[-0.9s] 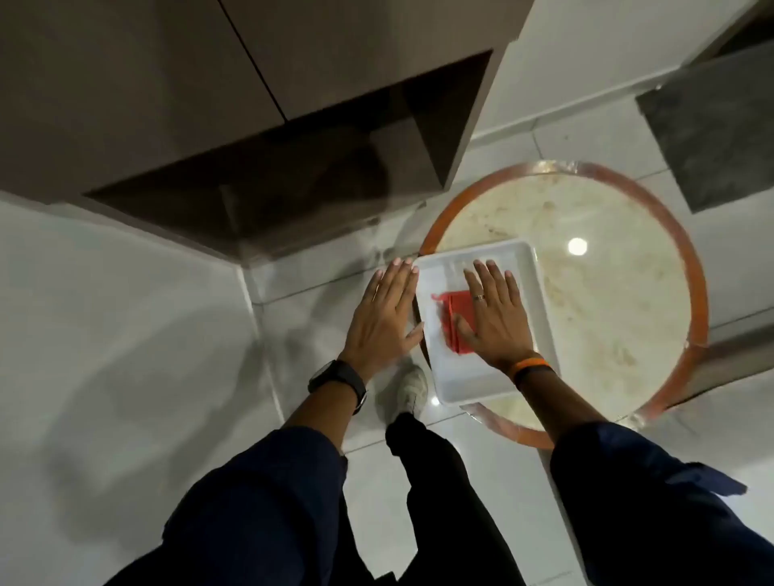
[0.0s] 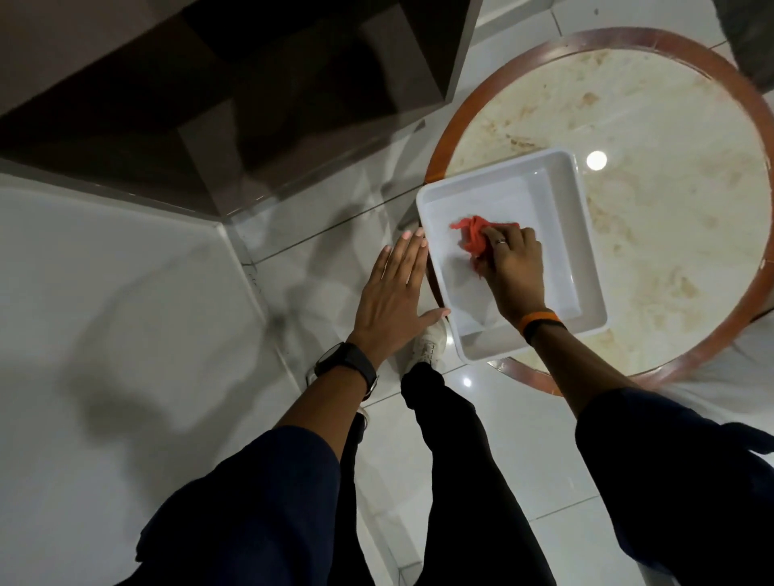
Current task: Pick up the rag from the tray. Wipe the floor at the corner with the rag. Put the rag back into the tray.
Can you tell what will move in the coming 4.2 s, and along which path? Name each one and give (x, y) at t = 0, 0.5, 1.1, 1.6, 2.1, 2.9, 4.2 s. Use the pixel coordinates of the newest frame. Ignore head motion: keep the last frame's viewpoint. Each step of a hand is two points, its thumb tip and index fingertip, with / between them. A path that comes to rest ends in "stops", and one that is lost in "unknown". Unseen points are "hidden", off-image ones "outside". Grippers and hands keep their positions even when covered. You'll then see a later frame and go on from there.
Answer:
red rag: (476, 238) (316, 323) (255, 291) (259, 300) (282, 348) (265, 313) (322, 304)
left hand: (445, 307)/(414, 240) (292, 345)/(267, 300) (249, 318)/(235, 285) (249, 316)/(235, 284) (260, 333)/(250, 301) (249, 325)/(239, 293) (305, 313)/(281, 269)
right hand: (484, 256)/(493, 229) (318, 331)/(306, 317) (251, 290)/(257, 281) (255, 286)/(252, 289) (281, 346)/(279, 334) (266, 307)/(264, 304) (326, 318)/(329, 288)

